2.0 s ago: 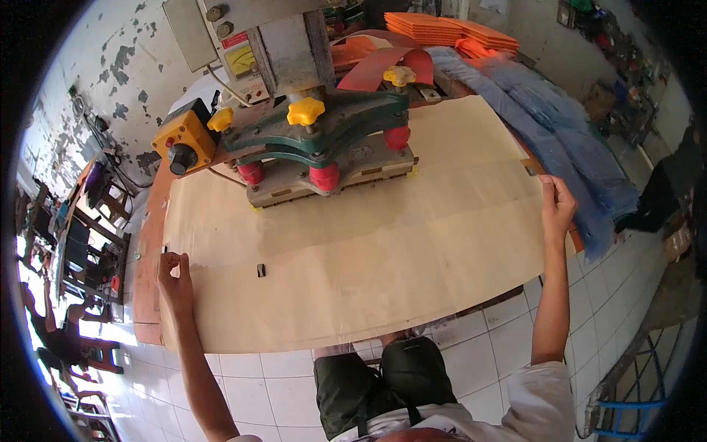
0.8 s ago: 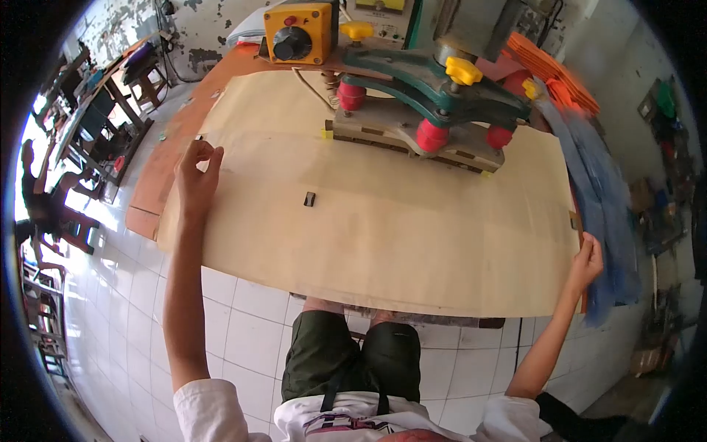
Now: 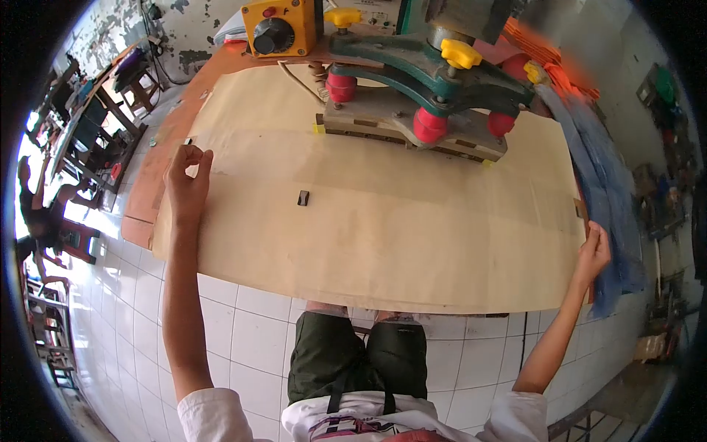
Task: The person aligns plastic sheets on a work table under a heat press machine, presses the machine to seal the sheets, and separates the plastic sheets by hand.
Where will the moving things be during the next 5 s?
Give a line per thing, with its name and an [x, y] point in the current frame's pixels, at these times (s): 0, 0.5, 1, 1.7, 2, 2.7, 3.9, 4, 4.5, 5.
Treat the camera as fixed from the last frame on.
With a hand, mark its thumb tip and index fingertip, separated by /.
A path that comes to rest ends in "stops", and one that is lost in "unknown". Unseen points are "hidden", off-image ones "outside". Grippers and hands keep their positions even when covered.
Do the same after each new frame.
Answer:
clear plastic sheet: [381, 227] [406, 223] [407, 224] [396, 226] [395, 228] [393, 228] [383, 239] [379, 241] [391, 234] [399, 226]
left hand: [208, 151]/[200, 156] [207, 151]/[199, 156] [206, 151]/[200, 157] [219, 157]/[214, 156] [223, 159]/[218, 151] [233, 164]/[229, 157] [232, 163]/[230, 156] [231, 165]/[229, 157] [231, 164]/[231, 157] [276, 156]/[271, 129]
right hand: [594, 227]/[589, 225] [597, 225]/[593, 222] [595, 226]/[591, 224] [575, 223]/[582, 227] [569, 223]/[581, 227] [570, 223]/[577, 215] [599, 355]/[599, 344] [605, 358]/[604, 345] [604, 240]/[613, 230] [534, 185]/[538, 159]

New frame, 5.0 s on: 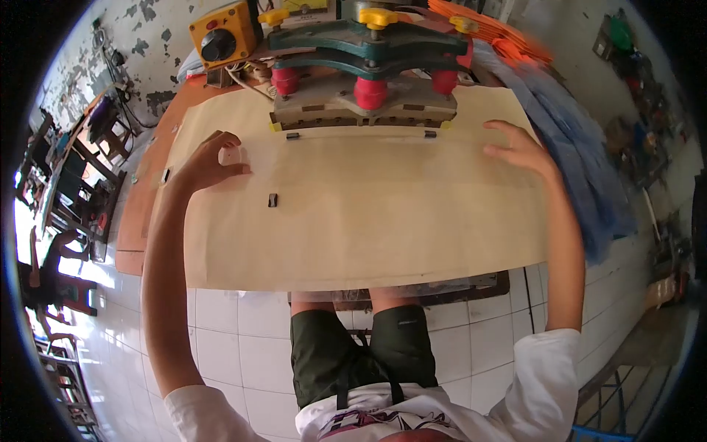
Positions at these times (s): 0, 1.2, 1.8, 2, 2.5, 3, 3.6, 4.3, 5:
clear plastic sheet: [365, 210] [380, 234] [399, 271] [394, 274] [387, 266] [344, 281] [329, 291] [344, 309] [364, 325]
left hand: [244, 168]/[236, 145] [216, 200]/[216, 195] [142, 217]/[159, 232] [137, 218]/[153, 235] [237, 250]/[247, 247] [265, 253]/[270, 251] [250, 267]/[246, 218] [313, 288]/[311, 251] [338, 302]/[329, 290]
right hand: [490, 147]/[489, 122] [548, 194]/[559, 191] [633, 210]/[622, 215] [637, 211]/[625, 218] [567, 219]/[568, 215] [378, 241]/[373, 215] [374, 249]/[376, 251] [398, 273]/[402, 272] [403, 294]/[398, 286]

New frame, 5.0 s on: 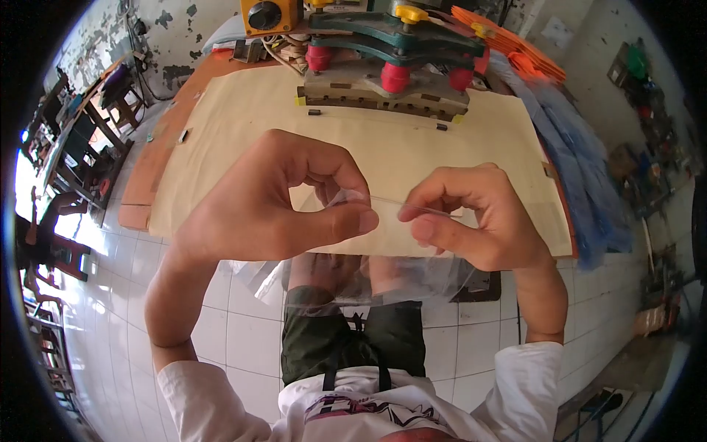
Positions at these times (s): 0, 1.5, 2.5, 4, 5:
clear plastic sheet: [381, 252] [373, 251] [361, 234] [364, 221] [387, 154]
left hand: [361, 224]/[354, 213] [348, 229]/[331, 220] [281, 191]/[260, 189] [303, 166]/[296, 176] [360, 117]/[354, 123]
right hand: [419, 225]/[414, 221] [421, 211]/[421, 215] [467, 195]/[465, 201] [458, 171]/[454, 173] [446, 112]/[440, 131]

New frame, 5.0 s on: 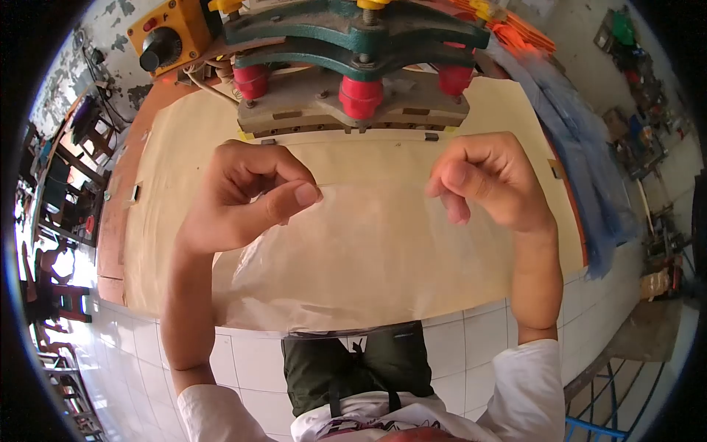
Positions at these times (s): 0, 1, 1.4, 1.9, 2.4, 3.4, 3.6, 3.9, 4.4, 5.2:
clear plastic sheet: [359, 256] [369, 260] [371, 260] [356, 263] [357, 261] [372, 296] [403, 284] [424, 253] [397, 232] [401, 244]
left hand: [310, 194]/[304, 201] [309, 198]/[306, 205] [309, 200]/[306, 207] [311, 210]/[305, 215] [323, 208]/[315, 214] [381, 196]/[371, 197] [451, 137]/[429, 136] [401, 132]/[392, 138] [377, 125]/[361, 126] [373, 147]/[367, 147]
right hand: [450, 175]/[438, 195] [454, 198]/[440, 199] [452, 200]/[441, 203] [417, 202]/[416, 208] [407, 194]/[408, 192] [438, 201]/[437, 170] [495, 141]/[497, 126] [513, 139]/[490, 134] [454, 82]/[456, 122] [450, 93]/[445, 120]

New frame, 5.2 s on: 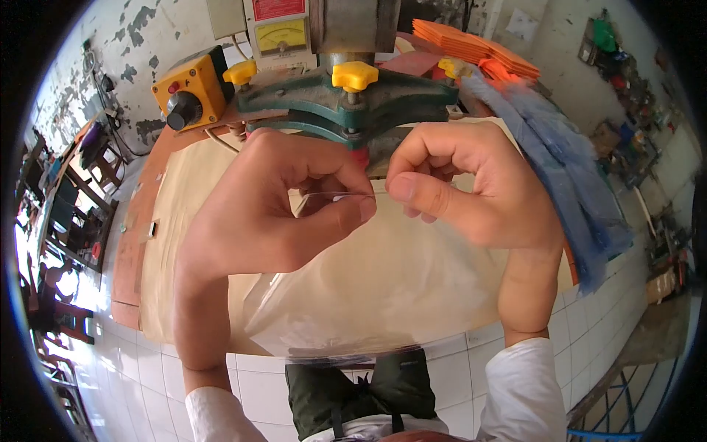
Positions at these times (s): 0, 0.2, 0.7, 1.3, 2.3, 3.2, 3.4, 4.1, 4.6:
clear plastic sheet: [373, 276] [377, 278] [374, 282] [374, 287] [365, 289] [345, 279] [336, 275] [354, 274] [354, 271]
left hand: [354, 211]/[350, 211] [356, 214]/[352, 209] [356, 214]/[352, 212] [360, 225]/[359, 222] [349, 230]/[346, 212] [306, 223]/[300, 204] [283, 220]/[284, 197] [295, 196]/[292, 190] [298, 188]/[295, 186]
right hand: [399, 176]/[401, 190] [398, 184]/[410, 198] [392, 190]/[403, 204] [413, 195]/[418, 206] [399, 221]/[405, 210] [400, 207]/[400, 202] [405, 193]/[410, 196] [408, 209]/[381, 173] [407, 203]/[382, 169]

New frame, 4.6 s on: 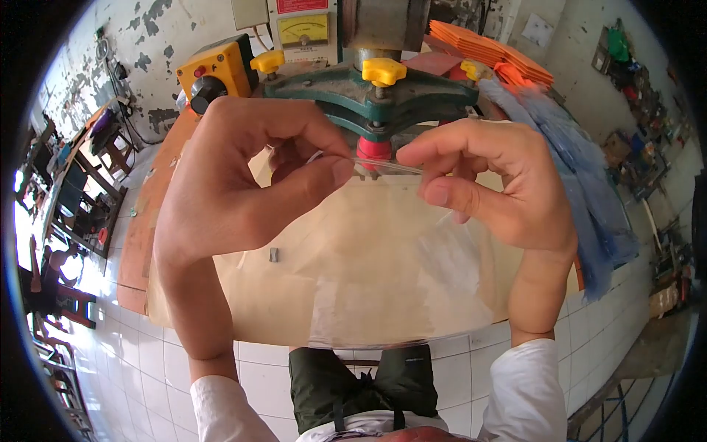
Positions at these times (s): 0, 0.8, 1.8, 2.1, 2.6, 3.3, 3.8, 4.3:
clear plastic sheet: [381, 256] [383, 258] [388, 252] [391, 255] [393, 251] [454, 230] [457, 229] [464, 226]
left hand: [331, 173]/[328, 171] [333, 172]/[333, 167] [339, 170]/[345, 164] [337, 175]/[356, 166] [342, 166]/[344, 159] [402, 260]/[426, 205] [419, 243]/[425, 208] [435, 228]/[437, 158]
right hand: [434, 194]/[413, 160] [433, 192]/[414, 161] [423, 167]/[415, 165] [422, 178]/[414, 176] [416, 165]/[413, 166] [463, 115]/[456, 129] [466, 112]/[459, 126] [488, 97]/[473, 110]

